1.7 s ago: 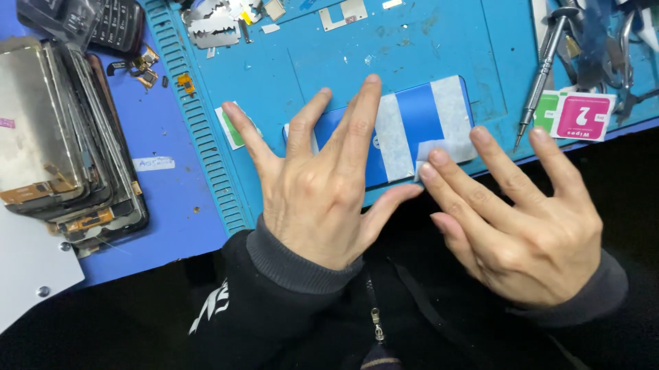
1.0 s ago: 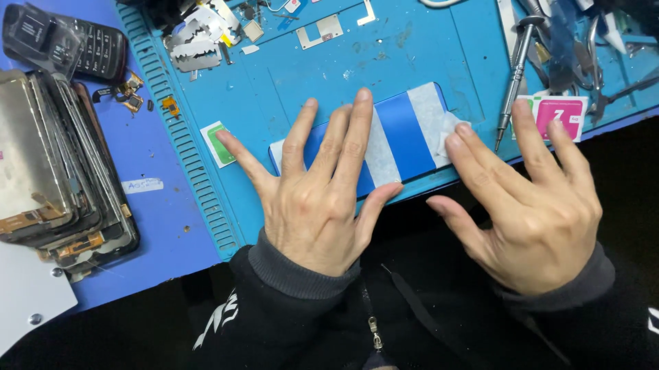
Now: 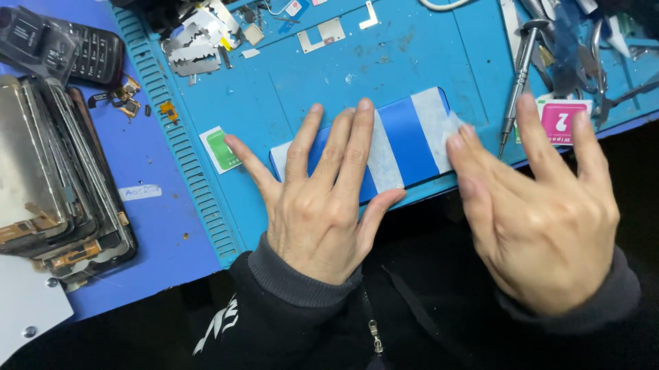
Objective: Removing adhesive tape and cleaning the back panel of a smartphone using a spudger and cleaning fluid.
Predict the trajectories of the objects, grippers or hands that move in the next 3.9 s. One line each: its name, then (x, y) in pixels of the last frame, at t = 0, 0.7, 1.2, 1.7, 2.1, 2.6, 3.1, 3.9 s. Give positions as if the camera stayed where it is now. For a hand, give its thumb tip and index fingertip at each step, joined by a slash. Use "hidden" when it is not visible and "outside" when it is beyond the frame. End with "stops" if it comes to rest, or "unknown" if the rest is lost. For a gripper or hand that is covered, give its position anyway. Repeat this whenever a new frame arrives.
blue smartphone with tape strips: (366, 150) (362, 142) (367, 153) (373, 154) (361, 167) (347, 179) (335, 197) (340, 259)
small white cleaning wipe: (454, 127) (443, 79) (461, 149) (462, 163) (498, 183) (521, 176) (555, 167) (353, 189)
left hand: (399, 191)/(358, 103) (400, 191)/(357, 101) (403, 191)/(358, 103) (407, 195)/(350, 105) (416, 207)/(369, 105) (440, 173)/(434, 124) (442, 169)/(461, 158) (355, 335)/(374, 319)
right hand: (459, 152)/(445, 118) (461, 142)/(442, 110) (471, 169)/(454, 132) (465, 189)/(469, 162) (513, 202)/(519, 190) (540, 206)/(540, 195) (559, 187)/(534, 154) (382, 192)/(362, 183)

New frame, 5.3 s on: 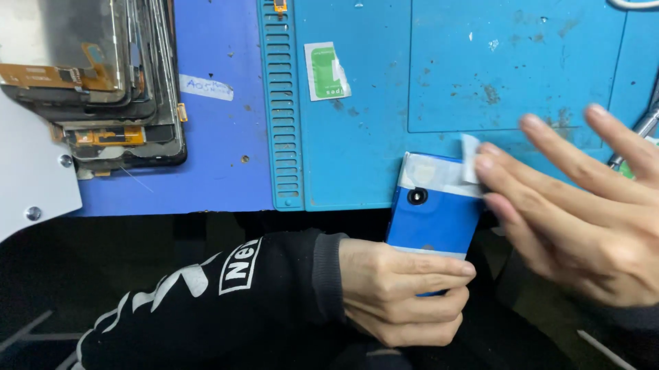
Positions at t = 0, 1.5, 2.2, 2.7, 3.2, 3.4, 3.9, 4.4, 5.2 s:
small white cleaning wipe: hidden (442, 150) (470, 164) (409, 169) (474, 181) (433, 177) (422, 177) (461, 179) (505, 180)
left hand: (435, 326)/(448, 304) (438, 327)/(455, 308) (437, 329)/(454, 309) (429, 311)/(448, 294) (429, 311)/(449, 291) (428, 313)/(449, 293) (430, 312)/(450, 293) (430, 316)/(451, 297) (433, 302)/(449, 280)

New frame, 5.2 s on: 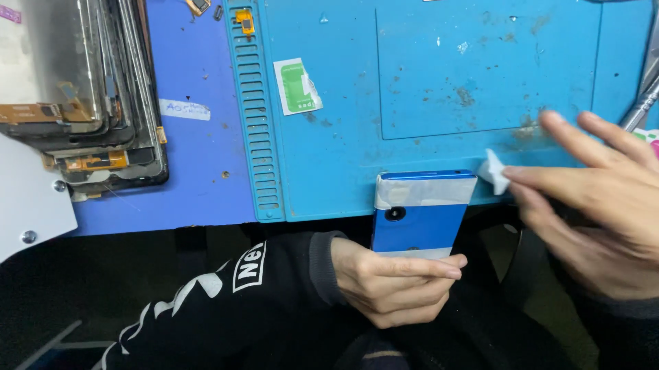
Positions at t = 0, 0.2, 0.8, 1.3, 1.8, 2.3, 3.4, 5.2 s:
blue smartphone with tape strips: (417, 227) (421, 228) (428, 239) (429, 236) (411, 229) (408, 230) (400, 232) (444, 277)
small white cleaning wipe: (494, 172) (542, 172) (480, 187) (439, 182) (413, 158) (383, 178) (365, 192) (646, 177)
left hand: (423, 300)/(439, 276) (426, 300)/(435, 275) (429, 303)/(436, 282) (424, 307)/(443, 288) (421, 317)/(435, 305) (420, 320)/(435, 311) (416, 329)/(432, 315) (486, 367)/(511, 345)
right hand: (523, 192)/(522, 180) (570, 194)/(570, 181) (508, 214)/(494, 184) (477, 228)/(442, 191) (449, 203)/(421, 166) (420, 229)/(385, 191) (416, 233)/(381, 201) (651, 176)/(639, 166)

